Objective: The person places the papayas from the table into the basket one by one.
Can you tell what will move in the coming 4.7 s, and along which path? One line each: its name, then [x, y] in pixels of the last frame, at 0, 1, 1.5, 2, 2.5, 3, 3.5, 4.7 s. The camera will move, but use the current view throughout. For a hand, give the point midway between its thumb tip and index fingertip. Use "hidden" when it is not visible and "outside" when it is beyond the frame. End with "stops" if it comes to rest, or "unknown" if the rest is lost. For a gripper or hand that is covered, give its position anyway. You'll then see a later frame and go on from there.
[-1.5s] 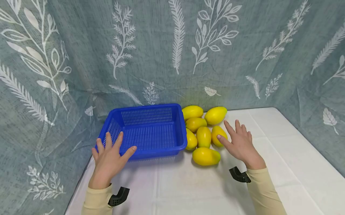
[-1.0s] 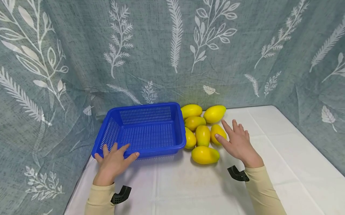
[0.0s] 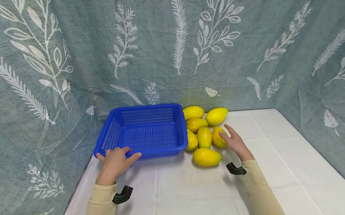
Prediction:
yellow papaya: [219, 137] [219, 138] [206, 121] [150, 139] [137, 144] stops
right hand: [214, 127] [213, 130] [202, 115] [150, 126] [146, 131] [184, 122] [227, 123] [197, 130]

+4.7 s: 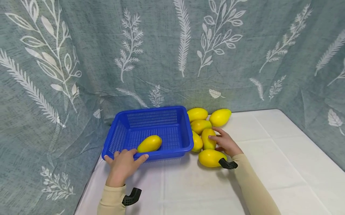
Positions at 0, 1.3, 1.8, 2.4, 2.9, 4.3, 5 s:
yellow papaya: [209, 139] [177, 123] [162, 140] [153, 145] stops
right hand: [202, 131] [173, 114] [156, 133] [156, 134] [199, 120] [203, 143] [196, 150]

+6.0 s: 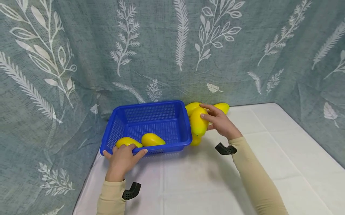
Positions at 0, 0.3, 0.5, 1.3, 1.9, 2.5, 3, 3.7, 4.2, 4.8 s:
yellow papaya: [199, 122] [178, 124] [170, 131] [167, 135] stops
right hand: [193, 110] [170, 113] [160, 121] [157, 128] [158, 126] [205, 106] [203, 116] [186, 128] stops

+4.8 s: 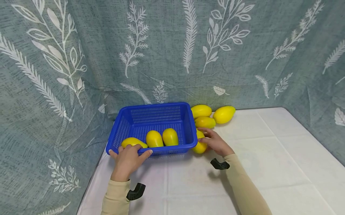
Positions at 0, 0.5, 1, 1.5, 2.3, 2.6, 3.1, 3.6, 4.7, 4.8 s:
yellow papaya: [200, 142] [206, 124] [182, 121] [176, 129] [167, 141] stops
right hand: [191, 133] [202, 117] [172, 114] [166, 124] [164, 134] [170, 125] [212, 121] [222, 125] [219, 109] [219, 109]

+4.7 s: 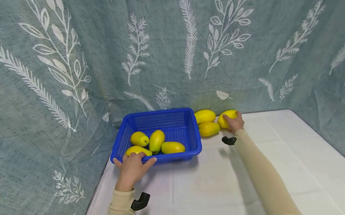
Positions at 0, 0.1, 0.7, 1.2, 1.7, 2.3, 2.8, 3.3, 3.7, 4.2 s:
yellow papaya: [228, 119] [229, 119] [228, 120] [228, 119] [232, 120] [206, 106] [174, 125] [169, 132] stops
right hand: [223, 113] [223, 113] [222, 114] [221, 113] [227, 114] [203, 102] [167, 118] [165, 127] [166, 124] [206, 111]

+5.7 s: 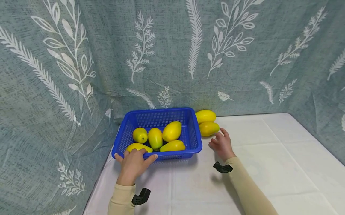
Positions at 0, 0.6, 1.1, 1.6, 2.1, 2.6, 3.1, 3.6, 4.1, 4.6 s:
yellow papaya: [209, 129] [208, 129] [209, 130] [216, 135] [218, 132] [193, 120] [181, 130] [182, 129] [183, 131] [184, 132]
right hand: [210, 130] [202, 122] [202, 124] [212, 131] [215, 127] [190, 116] [171, 124] [172, 127] [175, 123] [220, 123]

